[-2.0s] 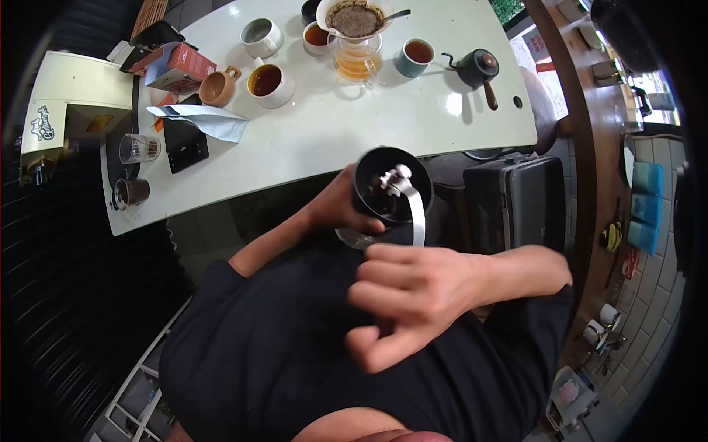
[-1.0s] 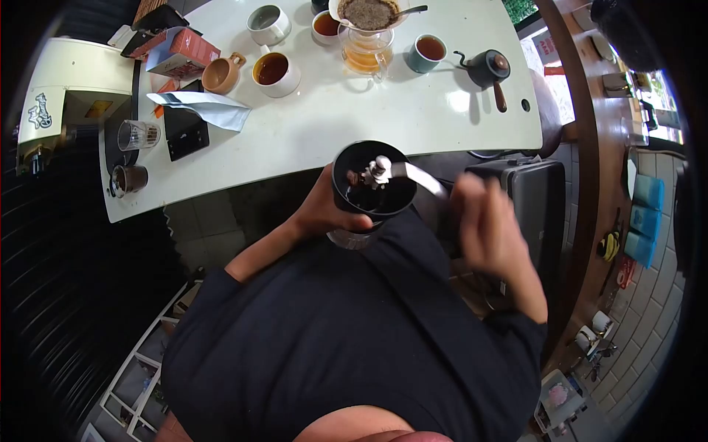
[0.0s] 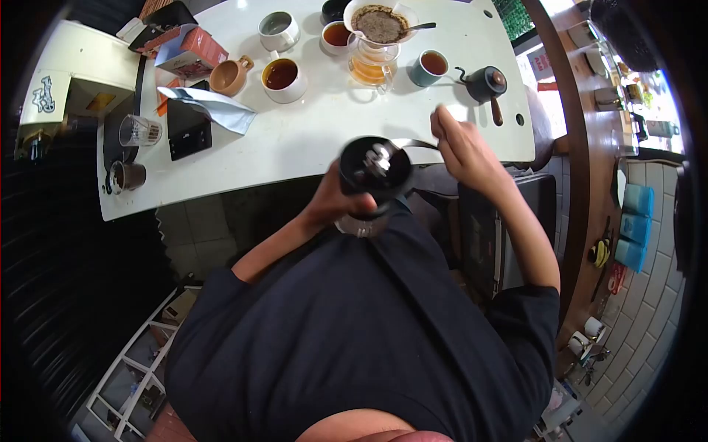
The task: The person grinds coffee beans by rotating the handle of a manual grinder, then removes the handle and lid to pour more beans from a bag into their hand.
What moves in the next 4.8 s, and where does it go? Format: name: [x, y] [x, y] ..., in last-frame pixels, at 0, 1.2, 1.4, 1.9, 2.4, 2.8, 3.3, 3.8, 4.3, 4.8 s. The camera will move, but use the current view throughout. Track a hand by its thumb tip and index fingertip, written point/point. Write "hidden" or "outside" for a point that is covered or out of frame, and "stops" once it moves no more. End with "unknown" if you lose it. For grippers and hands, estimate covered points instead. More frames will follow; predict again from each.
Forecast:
black manual coffee grinder: [374, 179] [383, 168] [392, 177] [374, 145] [376, 150] [402, 167] [425, 223] [421, 209] [413, 207] [405, 174]
left hand: [374, 205]/[379, 155] [387, 204]/[387, 141] [387, 225]/[399, 148] [350, 177]/[377, 121] [379, 212]/[368, 131] [408, 204]/[398, 147] [413, 259]/[416, 203] [403, 248]/[418, 191] [381, 242]/[403, 175] [392, 200]/[402, 162]
right hand: [443, 145]/[441, 134] [461, 161]/[459, 146] [469, 183]/[470, 172] [464, 160]/[459, 149] [456, 208]/[447, 213] [406, 298]/[399, 286] [297, 204]/[291, 189] [364, 128]/[364, 131] [442, 124]/[422, 128] [478, 195]/[459, 155]

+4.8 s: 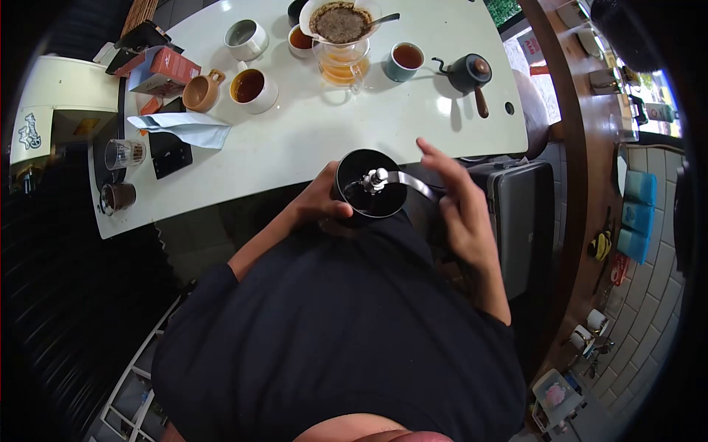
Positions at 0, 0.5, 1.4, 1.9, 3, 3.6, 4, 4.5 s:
black manual coffee grinder: [370, 187] [400, 170] [377, 200] [377, 162] [383, 166] [386, 229] [345, 194] [365, 217]
left hand: [354, 217]/[372, 170] [396, 188]/[395, 160] [362, 244]/[381, 171] [381, 223]/[391, 180] [363, 222]/[362, 175] [375, 262]/[391, 199] [344, 231]/[363, 174] [360, 251]/[365, 179]
right hand: [451, 205]/[425, 164] [325, 278]/[306, 257] [422, 123]/[402, 124] [308, 248]/[277, 248] [285, 234]/[243, 237] [402, 123]/[372, 102] [365, 263]/[337, 262] [448, 206]/[430, 187]

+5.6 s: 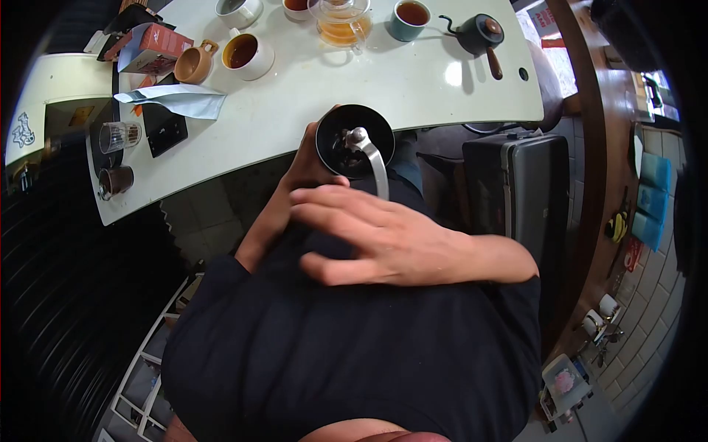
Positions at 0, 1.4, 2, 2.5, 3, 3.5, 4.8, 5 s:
black manual coffee grinder: [354, 144] [335, 128] [351, 173] [324, 127] [345, 158] [348, 157] [335, 128] [333, 128]
left hand: [365, 180]/[359, 122] [349, 168]/[341, 109] [356, 232]/[349, 124] [338, 188]/[320, 92] [331, 231]/[362, 127] [325, 218]/[355, 122] [324, 199]/[349, 103] [323, 189]/[346, 101]
right hand: [339, 254]/[312, 254] [356, 222]/[331, 211] [452, 153]/[440, 128] [452, 155]/[423, 131] [409, 63]/[386, 41] [258, 80]/[237, 70] unknown

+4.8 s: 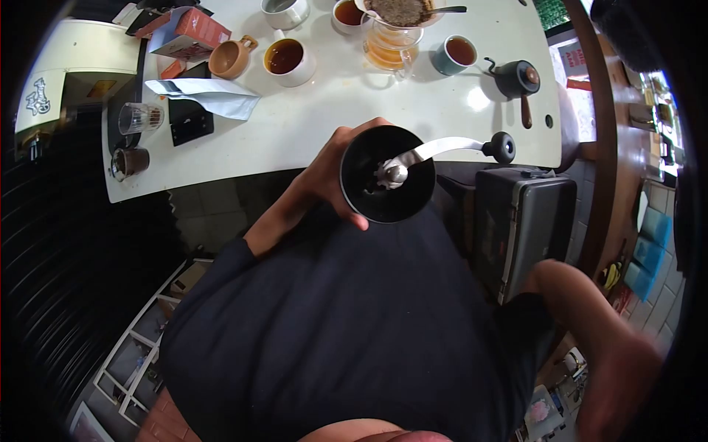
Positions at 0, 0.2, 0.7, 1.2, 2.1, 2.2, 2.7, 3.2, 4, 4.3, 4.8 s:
black manual coffee grinder: [386, 173] [386, 173] [385, 171] [392, 174] [407, 186] [403, 186] [419, 194] [401, 174] [433, 238] [445, 203] [455, 249]
left hand: [369, 239]/[401, 148] [371, 233]/[398, 145] [365, 235]/[398, 145] [371, 235]/[403, 142] [385, 247]/[421, 157] [368, 246]/[412, 148] [397, 253]/[431, 158] [391, 218]/[397, 140] [432, 248]/[458, 189] [437, 221]/[440, 180] [432, 259]/[454, 200]

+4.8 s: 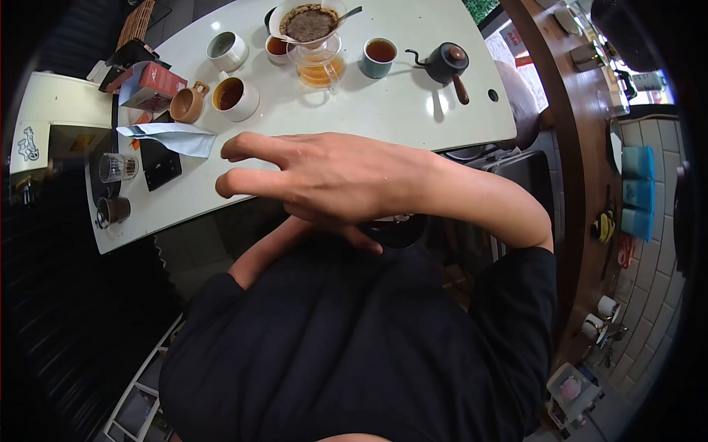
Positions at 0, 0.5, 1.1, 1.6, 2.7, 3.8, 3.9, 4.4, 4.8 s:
black manual coffee grinder: [391, 221] [394, 230] [381, 223] [378, 234] [334, 207] [310, 192] [299, 175] [312, 139] [359, 189]
left hand: [384, 245]/[395, 184] [372, 268]/[399, 197] [363, 247]/[389, 206] [370, 265]/[393, 201] [318, 233]/[342, 194] [305, 245]/[318, 166] [297, 219]/[314, 158] [348, 191]/[339, 135] [360, 235]/[353, 166]
right hand: [285, 206]/[253, 191] [353, 139]/[338, 133] [445, 191]/[430, 163] [415, 160]/[400, 149] [420, 207]/[391, 186] [335, 102]/[303, 98] [362, 116]/[332, 107] [271, 242]/[234, 238] [224, 163]/[210, 162]

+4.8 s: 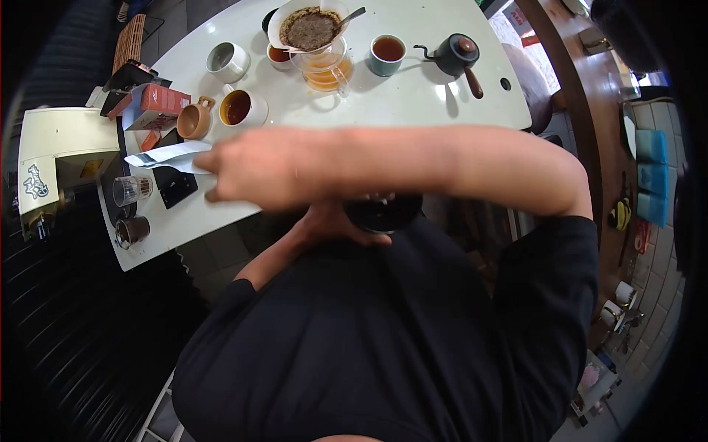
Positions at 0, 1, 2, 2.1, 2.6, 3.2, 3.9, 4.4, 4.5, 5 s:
black manual coffee grinder: [382, 206] [397, 198] [356, 206] [372, 212] [363, 217] [338, 189] [357, 191] [390, 217] [374, 217] [373, 188]
left hand: [385, 248]/[372, 177] [404, 230]/[393, 170] [369, 209]/[364, 181] [386, 225]/[376, 185] [378, 257]/[364, 190] [353, 213]/[339, 162] [377, 213]/[357, 166] [400, 257]/[391, 184] [380, 250]/[369, 183] [391, 211]/[370, 168]
right hand: [243, 194]/[228, 194] [316, 325]/[278, 297] [341, 317]/[303, 294] [318, 342]/[269, 317] [415, 149]/[388, 143] [449, 178]/[440, 168] [402, 249]/[400, 247] [320, 145]/[304, 133] [362, 120]/[354, 110] [399, 252]/[404, 251]

